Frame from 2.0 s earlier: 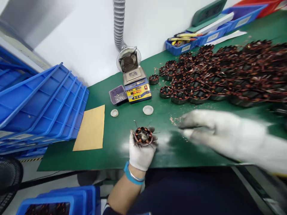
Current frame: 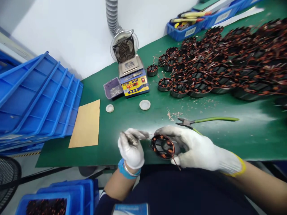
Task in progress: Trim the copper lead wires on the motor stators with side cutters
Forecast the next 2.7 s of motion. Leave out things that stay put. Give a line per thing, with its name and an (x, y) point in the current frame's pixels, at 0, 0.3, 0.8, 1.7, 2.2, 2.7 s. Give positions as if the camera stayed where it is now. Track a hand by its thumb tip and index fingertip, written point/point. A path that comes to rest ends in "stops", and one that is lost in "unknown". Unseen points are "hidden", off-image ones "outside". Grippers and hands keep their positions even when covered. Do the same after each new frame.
copper-wound motor stator: (163, 146) (164, 144) (165, 144) (167, 123) (151, 97) (149, 97)
left hand: (120, 127)/(134, 141) (152, 131)/(143, 137) (150, 130)/(143, 137) (155, 122)/(148, 127) (135, 109)/(134, 113) (137, 111)/(136, 113)
right hand: (169, 156)/(154, 135) (165, 152)/(155, 132) (169, 152)/(158, 133) (167, 131)/(160, 114) (145, 98)/(149, 96) (143, 100)/(149, 96)

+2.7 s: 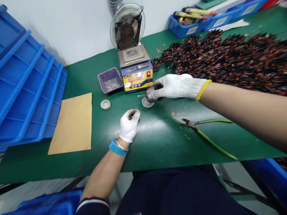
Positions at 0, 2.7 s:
copper-wound motor stator: (153, 94) (169, 79)
left hand: (141, 110)/(138, 112) (158, 129)/(151, 114)
right hand: (147, 96)/(151, 92) (169, 79)/(162, 62)

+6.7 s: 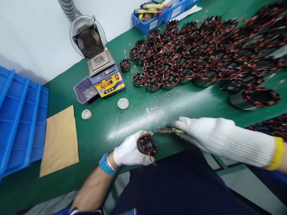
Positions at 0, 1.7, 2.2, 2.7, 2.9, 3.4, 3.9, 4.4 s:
copper-wound motor stator: (147, 145) (147, 143) (143, 139) (128, 125) (126, 126) (127, 128) stops
green-handled side cutters: (177, 130) (158, 128) (169, 123) (182, 117) (165, 140) (153, 142) stops
left hand: (154, 165)/(152, 134) (159, 162)/(155, 129) (155, 153)/(142, 131) (138, 130)/(122, 117) (133, 127)/(118, 118) (128, 127)/(118, 120) stops
right hand: (180, 131)/(172, 124) (159, 126)/(162, 128) unknown

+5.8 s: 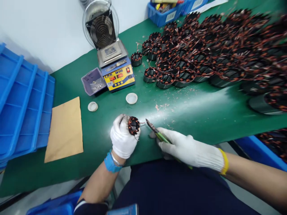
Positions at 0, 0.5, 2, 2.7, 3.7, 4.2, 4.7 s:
copper-wound motor stator: (133, 125) (137, 124) outside stops
green-handled side cutters: (161, 137) (209, 112) stops
copper-wound motor stator: hidden hidden hidden (186, 137) (160, 146) (149, 127) (161, 134)
left hand: (135, 124)/(128, 116) (152, 130)/(143, 124) (164, 133)/(171, 118) (175, 123)/(180, 122) (137, 128)/(138, 130) (128, 117)/(140, 118) (136, 114)/(157, 120)
right hand: (156, 145)/(150, 138) (167, 120)/(164, 107) unknown

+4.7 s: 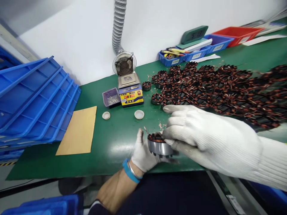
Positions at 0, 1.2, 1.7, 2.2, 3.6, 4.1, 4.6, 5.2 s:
copper-wound motor stator: (160, 144) (150, 144) (155, 138) (156, 147) (139, 160) (147, 134) (151, 143) (148, 153)
left hand: (141, 126)/(158, 134) (138, 139)/(146, 137) (140, 130)/(143, 136) unknown
right hand: (166, 136)/(164, 140) (160, 132)/(164, 137) (164, 134)/(164, 140) (165, 137)/(165, 144) (147, 144)/(148, 149) (154, 132)/(153, 137) (157, 135)/(156, 141) (156, 144)/(151, 135)

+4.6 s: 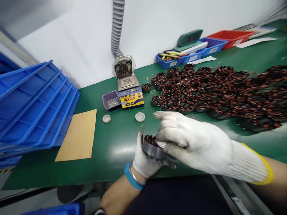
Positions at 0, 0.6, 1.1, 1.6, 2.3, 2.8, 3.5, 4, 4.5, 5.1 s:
copper-wound motor stator: (154, 147) (151, 157) (157, 168) (151, 171) (149, 166) (147, 168) (139, 164) (142, 167) (153, 147) (165, 149)
right hand: (160, 139)/(159, 144) (159, 148)/(153, 138) (160, 156)/(174, 162) (170, 159)/(166, 156) (172, 147)/(162, 161) (176, 165)/(164, 158) (162, 157)/(157, 146) (178, 140)/(175, 143) (150, 156)/(147, 131) (163, 152)/(160, 132)

